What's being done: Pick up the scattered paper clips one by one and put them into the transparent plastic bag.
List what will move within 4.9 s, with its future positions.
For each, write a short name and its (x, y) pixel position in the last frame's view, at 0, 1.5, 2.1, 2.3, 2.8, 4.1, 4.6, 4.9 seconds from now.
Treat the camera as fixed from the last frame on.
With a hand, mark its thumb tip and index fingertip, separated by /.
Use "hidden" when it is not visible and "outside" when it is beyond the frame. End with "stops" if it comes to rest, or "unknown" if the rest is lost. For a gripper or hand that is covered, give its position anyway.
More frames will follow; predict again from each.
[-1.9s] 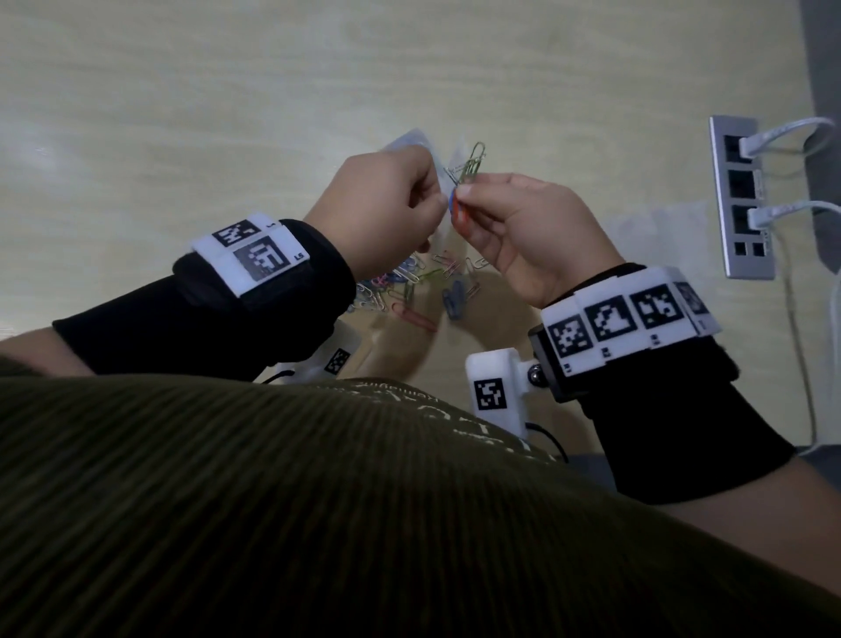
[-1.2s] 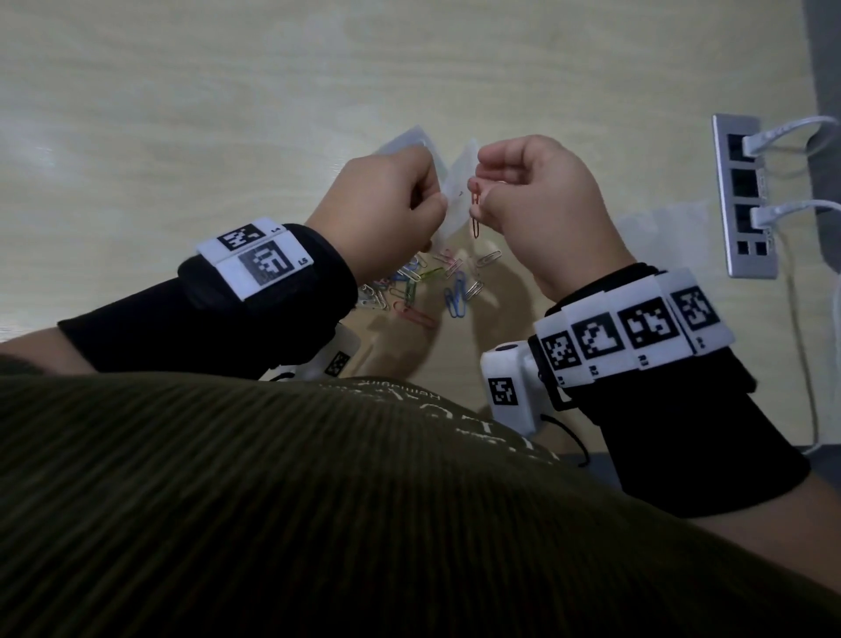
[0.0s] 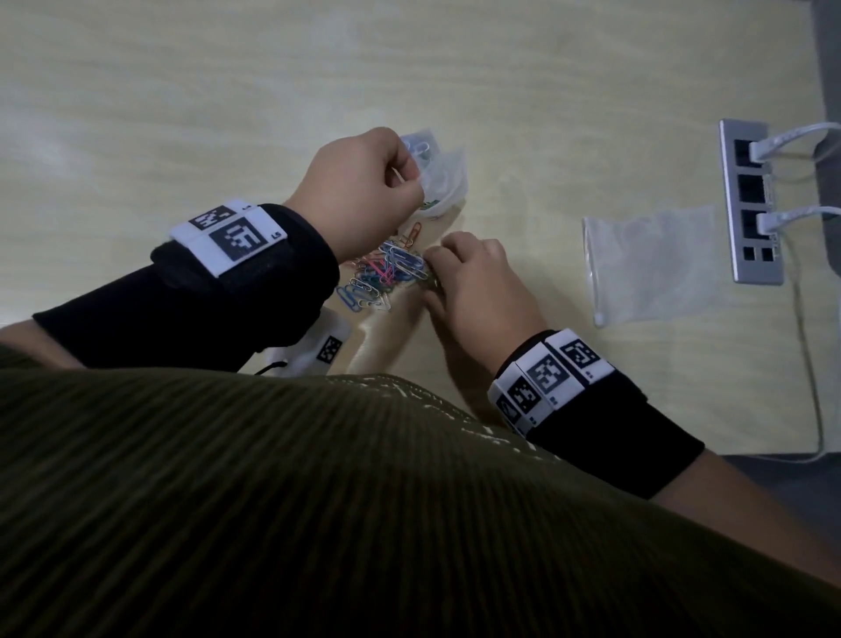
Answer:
transparent zip bag for paper clips: (436, 174) (448, 177) (436, 171) (436, 171) (440, 174) (423, 176) (383, 151) (377, 139)
bunch of colorful paper clips: (386, 271) (386, 271) (387, 265) (384, 266) (376, 268) (376, 268) (376, 268) (371, 262)
left hand: (413, 182)/(415, 180) (433, 189)/(431, 194) (414, 168)/(414, 175) (413, 170)/(412, 177) (424, 184)/(424, 189) (402, 177)/(400, 179) (337, 140)/(340, 136) (336, 136)/(339, 134)
right hand: (425, 286)/(429, 251) (493, 207)/(496, 176) (396, 286)/(420, 234) (429, 263)/(425, 250) (467, 239)/(471, 239) (446, 181)/(438, 186) (408, 236)/(421, 196) (385, 256)/(395, 215)

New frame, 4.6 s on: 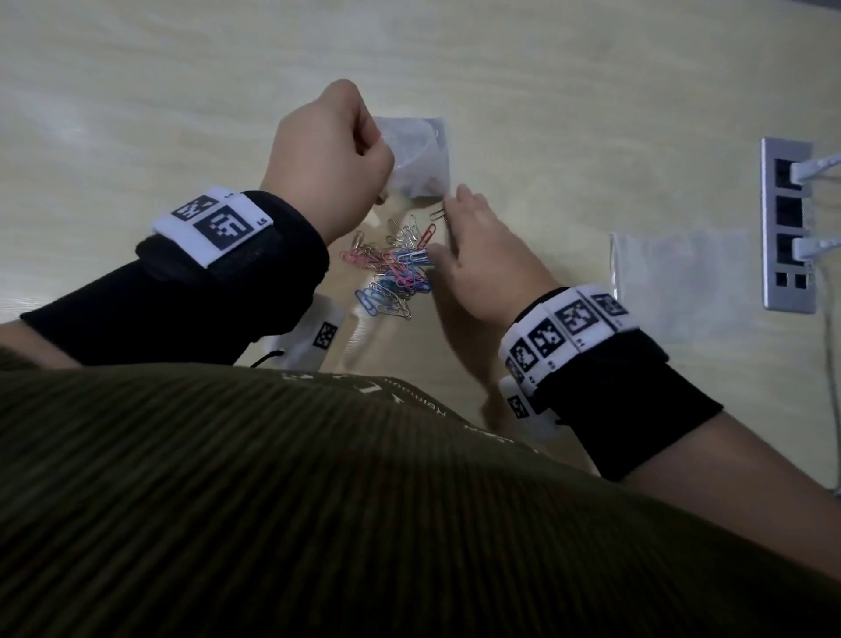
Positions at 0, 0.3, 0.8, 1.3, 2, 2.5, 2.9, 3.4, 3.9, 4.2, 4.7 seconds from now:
transparent zip bag for paper clips: (414, 155) (409, 144) (425, 145) (451, 168) (481, 188) (478, 195) (481, 197) (456, 189) (461, 196) (466, 198) (469, 206)
bunch of colorful paper clips: (393, 270) (393, 268) (440, 268) (505, 261) (508, 231) (484, 228) hidden hidden hidden hidden hidden
bunch of pink paper clips: hidden hidden hidden hidden hidden hidden hidden (461, 260) (470, 265) (487, 292) (487, 292)
left hand: (368, 142)/(371, 138) (368, 138)/(371, 136) (398, 154)/(398, 156) (449, 180)/(436, 186) (479, 217)/(469, 222) (469, 216)/(463, 221) (461, 211)/(459, 213) (430, 190)/(429, 194) (446, 181)/(439, 192) (448, 191)/(446, 198) (453, 204)/(455, 209)
right hand: (431, 242)/(446, 200) (408, 262)/(420, 219) (452, 266)/(446, 260) (493, 246)/(492, 230) (505, 210)/(493, 209) (506, 215)/(508, 177) (499, 253)/(500, 187) (451, 283)/(492, 240) (491, 266)/(485, 264) (497, 252)/(502, 243) (492, 222)/(481, 199)

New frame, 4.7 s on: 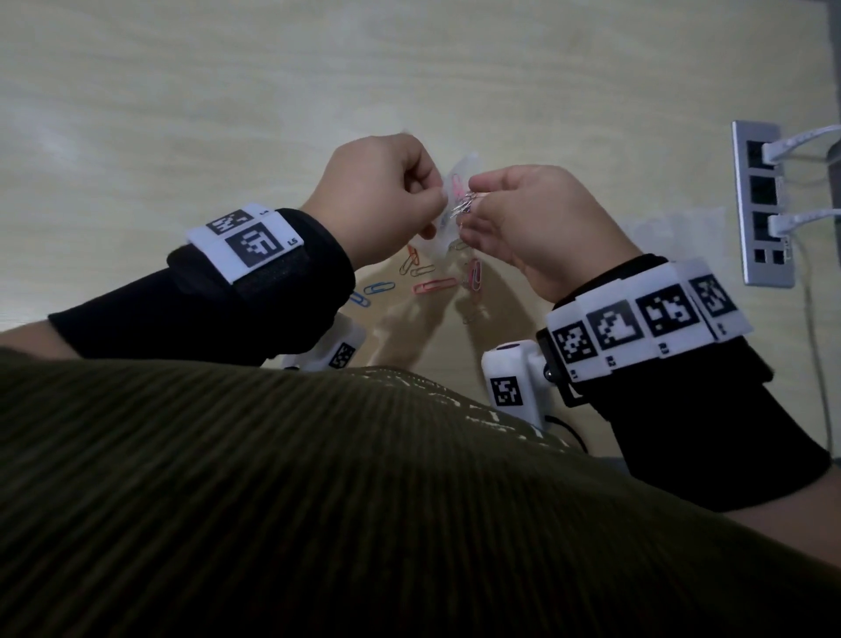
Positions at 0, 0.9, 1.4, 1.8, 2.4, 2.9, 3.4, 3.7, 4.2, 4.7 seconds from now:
transparent zip bag for paper clips: (449, 192) (415, 171) (412, 169) (429, 174) (442, 184) (427, 180) (418, 174) (415, 171) (416, 171) (422, 181)
bunch of pink paper clips: (473, 275) (436, 249) (454, 243) (470, 237) (457, 216) (422, 207) (414, 203) (410, 199) (410, 200) (414, 210)
left hand: (434, 191)/(436, 195) (383, 155)/(390, 158) (383, 151)/(391, 152) (411, 175)/(414, 178) (421, 185)/(425, 189) (399, 170)/(408, 178) (391, 164)/(398, 171) (386, 159)/(393, 166) (386, 156)/(388, 166) (393, 177)/(400, 183)
right hand: (474, 208)/(461, 186) (443, 241)/(452, 208) (444, 258)/(438, 255) (471, 247)/(466, 228) (456, 197)/(454, 195) (468, 206)/(475, 172) (455, 265)/(442, 252) (397, 275)/(411, 249) (431, 299)/(430, 296) (457, 222)/(455, 217)

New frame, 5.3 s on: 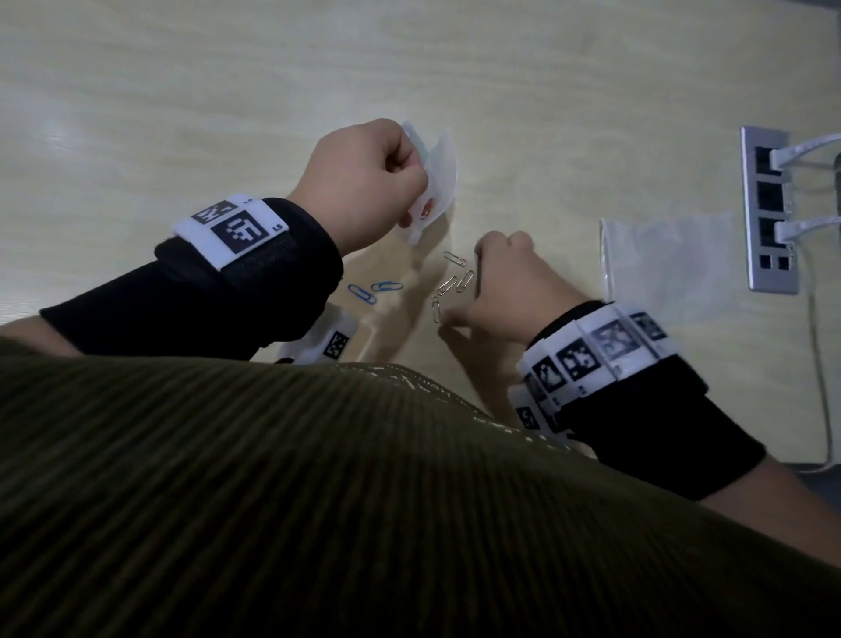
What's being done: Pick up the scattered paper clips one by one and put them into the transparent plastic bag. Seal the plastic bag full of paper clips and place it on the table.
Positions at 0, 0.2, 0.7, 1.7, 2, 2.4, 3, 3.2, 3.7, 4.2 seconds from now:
transparent zip bag for paper clips: (435, 178) (435, 182) (436, 181) (422, 173) (419, 173) (423, 176) (435, 190) (445, 200) (466, 202) (529, 295)
pair of blue paper clips: (373, 289) (373, 289) (373, 289) (373, 289) (366, 291) (402, 266) (468, 219) (461, 220) (444, 221) hidden
left hand: (407, 171)/(416, 179) (409, 175)/(415, 181) (408, 176)/(414, 182) (395, 154)/(399, 166) (390, 156)/(389, 167) (395, 165)/(401, 176) (416, 192)/(419, 201) (427, 193)/(430, 200) (449, 186)/(452, 190) (488, 252)/(501, 212)
right hand: (441, 311)/(476, 260) (429, 307)/(448, 266) (444, 279)/(452, 277) (429, 256)/(419, 248) (382, 332)/(358, 295) (451, 302)/(431, 288) (470, 205)/(469, 190) (459, 191)/(453, 180) (515, 199)/(486, 133) (589, 237)/(583, 230)

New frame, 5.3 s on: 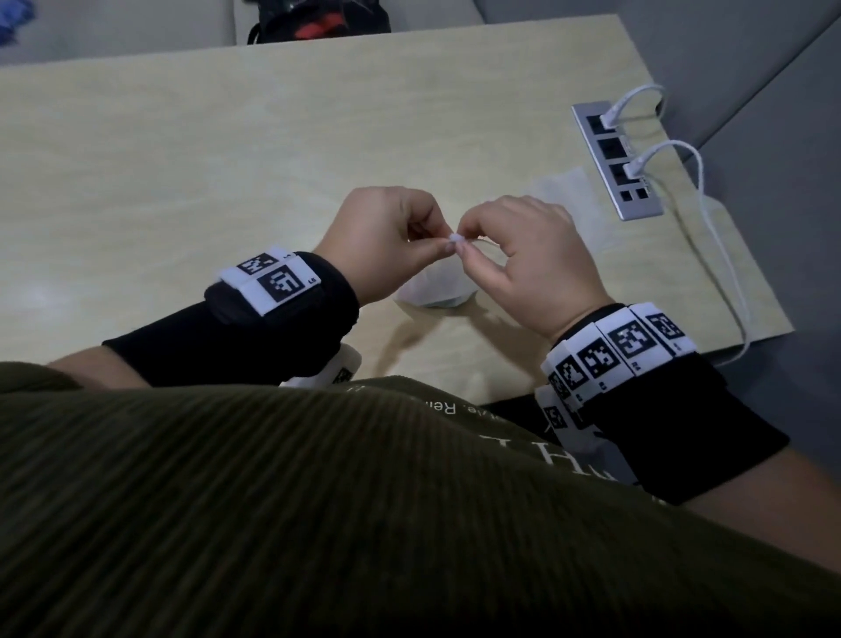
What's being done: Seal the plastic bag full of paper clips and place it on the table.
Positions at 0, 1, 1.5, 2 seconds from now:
transparent zip bag for paper clips: (439, 274) (424, 239) (436, 229) (449, 230)
empty transparent zip bag: (574, 204) (574, 204) (615, 292) (687, 417)
left hand: (458, 241)/(445, 242) (391, 214)/(355, 189) (472, 325)/(457, 256) (563, 354)/(571, 291)
right hand: (460, 240)/(462, 241) (547, 272)/(541, 245) (563, 325)/(562, 319) (649, 432)/(641, 435)

